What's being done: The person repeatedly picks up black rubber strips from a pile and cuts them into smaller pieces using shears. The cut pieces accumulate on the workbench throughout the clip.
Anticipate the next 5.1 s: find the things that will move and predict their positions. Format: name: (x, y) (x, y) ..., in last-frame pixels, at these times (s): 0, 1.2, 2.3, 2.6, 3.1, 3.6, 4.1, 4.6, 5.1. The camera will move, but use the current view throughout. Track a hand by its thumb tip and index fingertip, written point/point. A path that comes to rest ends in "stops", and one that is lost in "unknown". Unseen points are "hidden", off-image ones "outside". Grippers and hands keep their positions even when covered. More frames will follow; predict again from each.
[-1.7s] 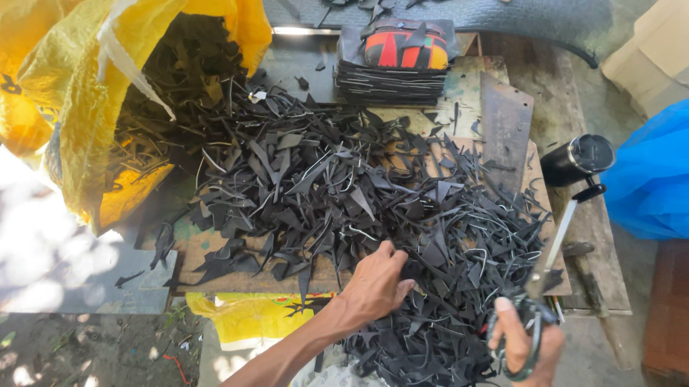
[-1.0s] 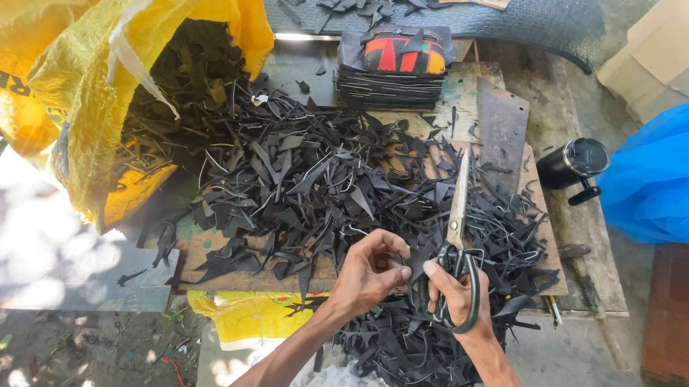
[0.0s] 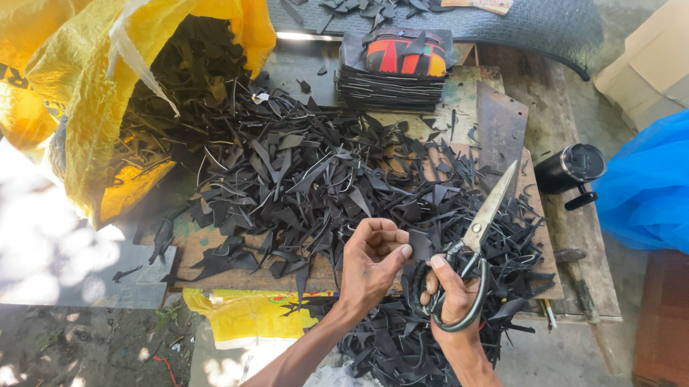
large metal shears with dark handles: (468, 245) (424, 283) (433, 271) (431, 275) (427, 276) (426, 276) (430, 268) (432, 270) (433, 274)
small black rubber piece: (420, 245) (398, 191) (418, 214) (414, 214) (410, 206) (406, 202) (412, 208) (414, 211) (416, 216)
left hand: (409, 249)/(401, 231) (398, 204)/(394, 175) (415, 226)/(418, 197) (408, 224)/(418, 197) (405, 220)/(405, 201) (405, 218)/(408, 196) (412, 224)/(414, 197) (414, 229)/(415, 200) (416, 232)/(415, 206)
right hand: (437, 261)/(436, 264) (398, 323)/(408, 299) (403, 306)/(415, 297) (404, 310)/(417, 297) (405, 310)/(414, 306) (404, 307)/(412, 300) (400, 299)/(413, 293) (412, 295)/(415, 301) (417, 298)/(416, 306)

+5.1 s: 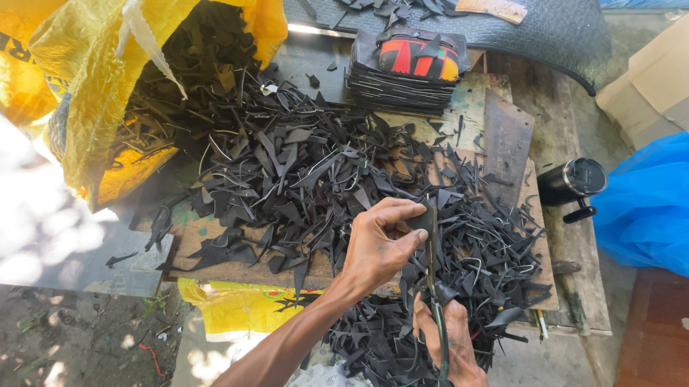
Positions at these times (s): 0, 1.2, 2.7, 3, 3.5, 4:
large metal shears with dark handles: (434, 278) (445, 324) (467, 318) (464, 313) (473, 297) (462, 310)
small black rubber piece: (423, 219) (444, 273) (427, 245) (443, 255) (437, 257) (418, 223)
left hand: (422, 235)/(423, 209) (442, 289)/(447, 264) (428, 264)/(431, 233) (434, 255)/(436, 239) (430, 262)/(435, 246) (421, 234)/(416, 233)
right hand: (417, 301)/(415, 309) (429, 339)/(428, 352) (446, 333)/(445, 350) (441, 330)/(438, 339) (447, 312)/(447, 317) (437, 334)/(438, 336)

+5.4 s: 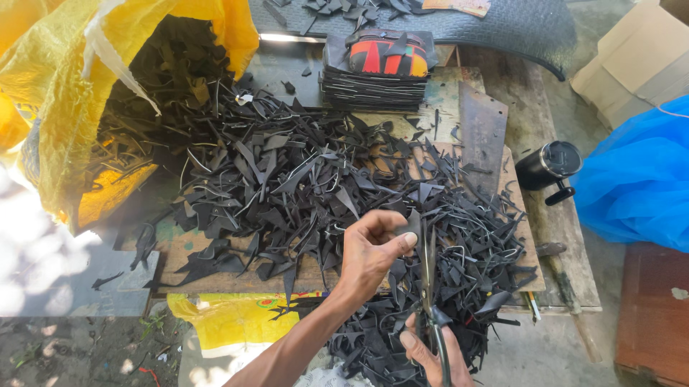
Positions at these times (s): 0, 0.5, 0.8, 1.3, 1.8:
small black rubber piece: (410, 227) (412, 234) (413, 233) (417, 238) (419, 239)
left hand: (414, 236)/(407, 222) (420, 245)/(415, 225) (419, 246)/(414, 225) (423, 253)/(417, 232) (425, 254)/(421, 230)

